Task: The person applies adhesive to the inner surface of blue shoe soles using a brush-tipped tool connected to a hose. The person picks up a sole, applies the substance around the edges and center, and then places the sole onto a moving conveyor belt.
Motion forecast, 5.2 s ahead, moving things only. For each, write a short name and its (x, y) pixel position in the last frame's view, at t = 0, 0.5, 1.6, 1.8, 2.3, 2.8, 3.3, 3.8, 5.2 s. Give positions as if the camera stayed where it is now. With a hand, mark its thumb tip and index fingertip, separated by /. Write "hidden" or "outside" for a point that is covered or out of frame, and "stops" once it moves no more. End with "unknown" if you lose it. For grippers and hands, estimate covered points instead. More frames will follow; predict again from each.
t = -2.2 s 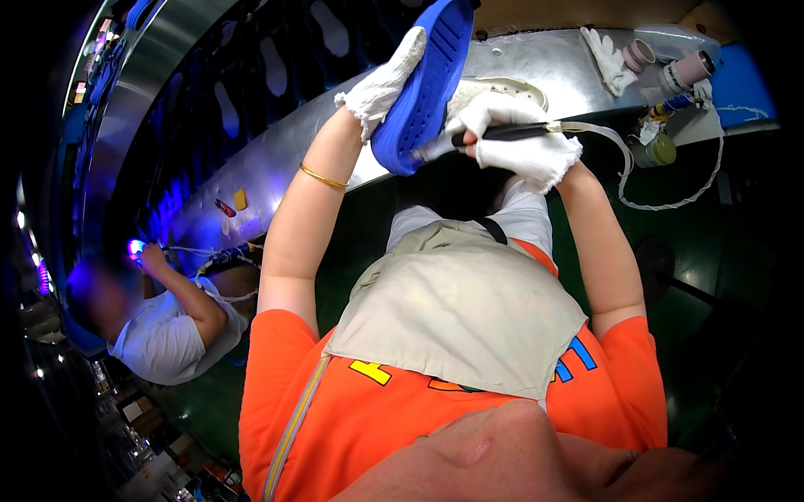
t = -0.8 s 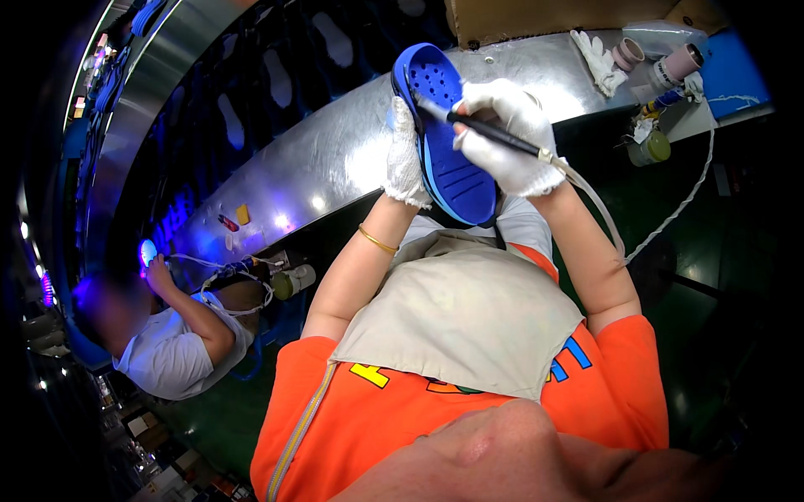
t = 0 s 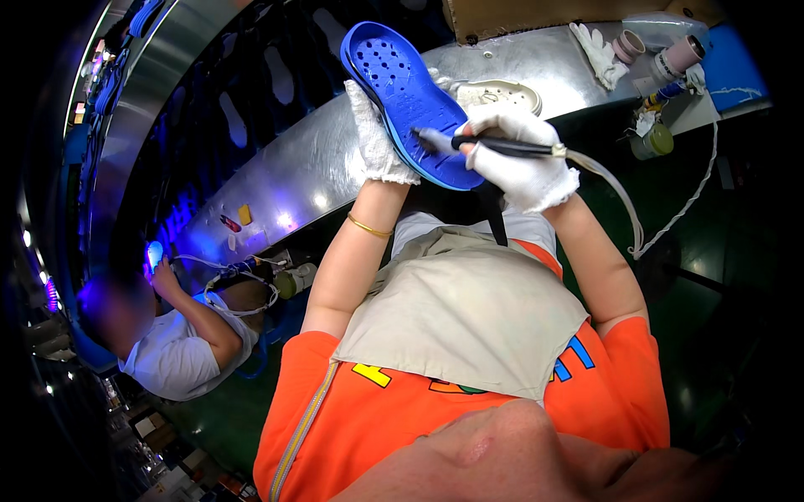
black-handled glue brush with hose: (487, 144) (485, 151) (489, 150) (473, 148) (491, 133) (518, 129) (489, 116) (477, 87) (549, 84)
blue shoe sole: (412, 107) (409, 77) (413, 56) (441, 58) (473, 98) (455, 91) (422, 89) (430, 96) outside
left hand: (343, 88)/(416, 65) (345, 95)/(417, 61) (341, 48)/(418, 38) (376, 36)/(439, 40) (448, 57)/(466, 79) (407, 49)/(459, 68) (375, 86)/(426, 74) (385, 87)/(432, 68) unknown
right hand: (470, 154)/(468, 134) (469, 160)/(472, 146) (476, 168)/(478, 148) (462, 164)/(460, 151) (480, 149)/(473, 141) (499, 145)/(492, 134) (461, 123)/(460, 111) (455, 83)/(456, 71) (535, 91)/(541, 74)

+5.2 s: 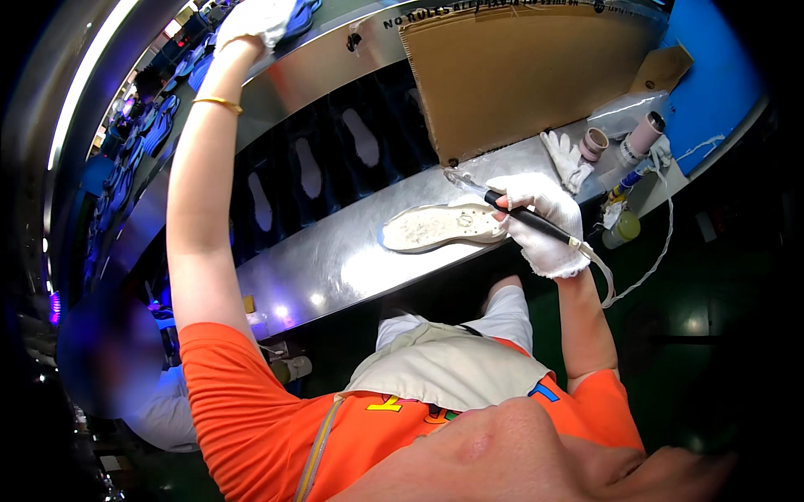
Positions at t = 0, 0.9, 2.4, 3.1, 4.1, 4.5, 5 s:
black-handled glue brush with hose: (513, 210) (485, 234) (466, 303) (454, 273) (453, 257) (461, 247) (472, 241)
blue shoe sole: hidden (382, 244) (420, 274) (365, 218) (405, 218) (399, 221) (398, 242)
left hand: outside (329, 210)/(393, 196) (365, 258)/(439, 252) (297, 233)/(393, 187) (403, 179)/(426, 199) (393, 175)/(417, 190) (376, 218)/(407, 213)
right hand: (503, 215)/(506, 203) (472, 238)/(478, 219) (455, 307)/(460, 298) (443, 278)/(445, 268) (445, 273)/(442, 265) (454, 258)/(452, 250) (460, 248)/(464, 231)

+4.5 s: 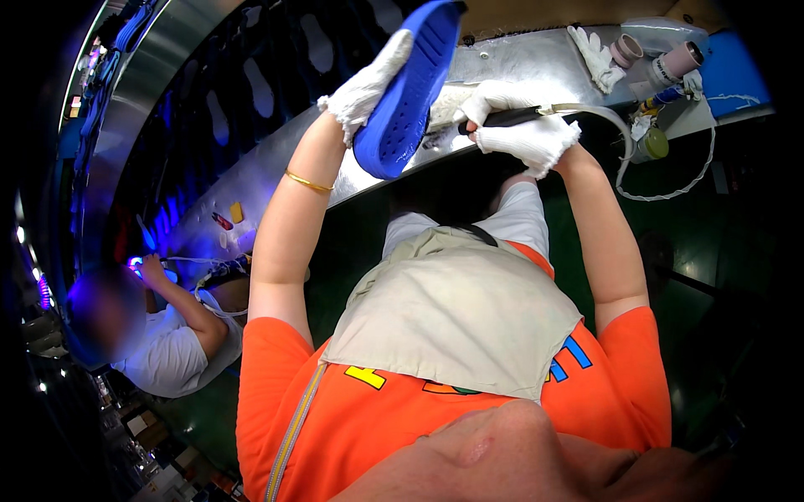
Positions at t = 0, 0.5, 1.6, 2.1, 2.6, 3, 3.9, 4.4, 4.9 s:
black-handled glue brush with hose: (487, 122) (500, 116) (464, 153) (479, 143) (488, 134) (484, 143) (476, 130) (482, 152) (471, 166)
blue shoe sole: (408, 90) (406, 119) (410, 96) (424, 76) (406, 55) (408, 47) (472, 85) (443, 56) (420, 63)
left hand: (403, 33)/(429, 59) (378, 91)/(416, 86) (355, 79)/(420, 63) (353, 86)/(419, 59) (336, 68)/(418, 33) (335, 52)/(417, 28) (444, 47)/(463, 66) (386, 35)/(447, 41) (365, 58)/(428, 50)
right hand: (478, 134)/(475, 125) (487, 122)/(491, 104) (452, 157)/(453, 137) (465, 151)/(467, 133) (469, 150)/(470, 137) (472, 153)/(472, 142) (470, 147)/(466, 134) (468, 159)/(468, 148) (452, 178)/(454, 161)

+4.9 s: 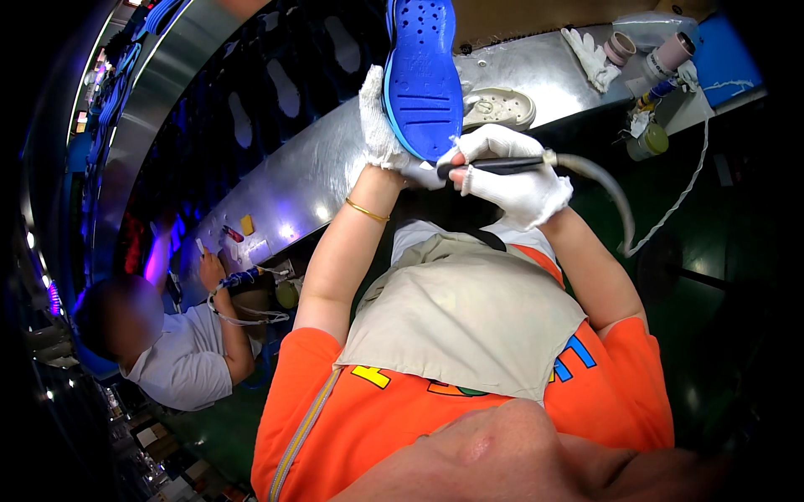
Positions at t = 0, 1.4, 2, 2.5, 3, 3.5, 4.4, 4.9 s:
black-handled glue brush with hose: (475, 168) (491, 70) (580, 68) (565, 79) (537, 99) (519, 113) (462, 183) (493, 199)
blue shoe sole: (422, 73) (439, 94) outside outside hidden hidden hidden hidden
blue shoe sole: hidden hidden hidden hidden outside (360, 109) (431, 171) (441, 183)
left hand: (370, 70)/(429, 60) (392, 90)/(441, 76) outside outside unknown
right hand: (457, 181)/(458, 164) (472, 75)/(473, 65) (568, 75)/(573, 63) (559, 92)/(559, 72) (526, 109)/(530, 90) (502, 120)/(511, 96) (450, 196)/(448, 178) (481, 209)/(487, 197)

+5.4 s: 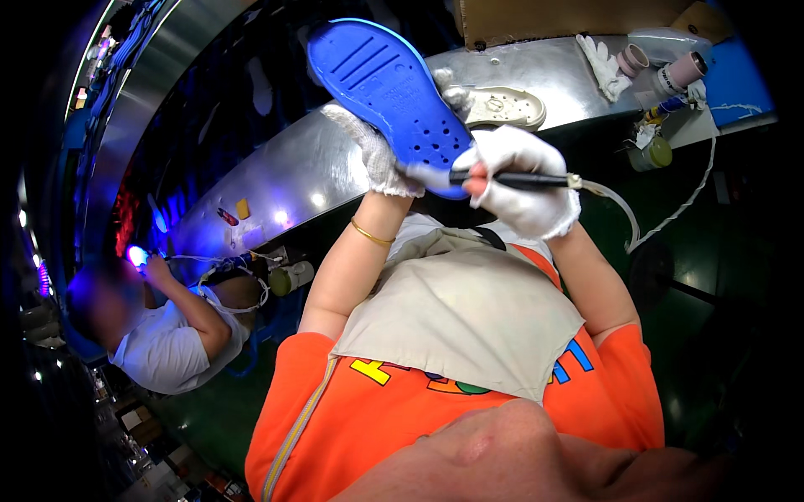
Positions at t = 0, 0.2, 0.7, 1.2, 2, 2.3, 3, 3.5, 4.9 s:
black-handled glue brush with hose: (487, 178) (475, 170) (482, 163) (483, 143) (515, 110) (519, 120) (487, 152) (508, 129) (500, 164)
blue shoe sole: (392, 103) (375, 85) (422, 76) (430, 101) (360, 70) (434, 128) (429, 112) (432, 95) (424, 54)
left hand: (317, 118)/(418, 64) (298, 110)/(407, 41) (342, 72)/(447, 50) (431, 46)/(451, 76) (307, 39)/(383, 33) (405, 98)/(441, 92) (369, 87)/(438, 74) (359, 89)/(430, 66) (361, 39)/(429, 36)
right hand: (469, 193)/(479, 178) (464, 175)/(472, 163) (475, 177)/(475, 168) (473, 159)/(472, 147) (509, 123)/(512, 100) (503, 123)/(509, 106) (472, 161)/(470, 142) (494, 133)/(491, 117) (487, 180)/(487, 161)

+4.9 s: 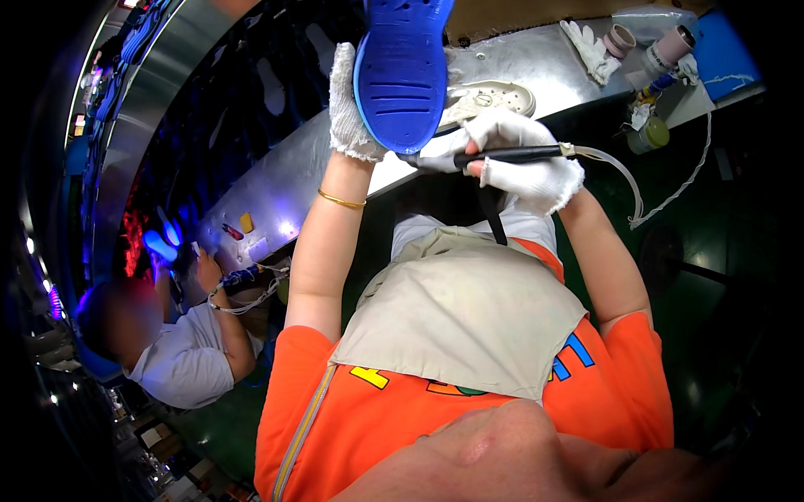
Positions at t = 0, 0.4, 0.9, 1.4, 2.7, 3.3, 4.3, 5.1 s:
black-handled glue brush with hose: (487, 157) (469, 142) (505, 129) (478, 157) (512, 92) (571, 78) (524, 103) (464, 137)
blue shoe sole: (404, 56) (452, 73) (459, 101) (423, 75) (423, 67) outside hidden hidden
blue shoe sole: hidden hidden hidden hidden hidden hidden (309, 53) (433, 159)
left hand: (341, 48)/(408, 38) (411, 39)/(445, 52) (434, 54)/(455, 73) (364, 69)/(431, 59) (384, 54)/(429, 50) unknown
right hand: (476, 173)/(475, 155) (459, 157)/(450, 147) (497, 153)/(491, 139) (465, 163)/(465, 154) (505, 99)/(502, 89) (561, 88)/(565, 72) (510, 104)/(514, 77) (452, 151)/(448, 130)

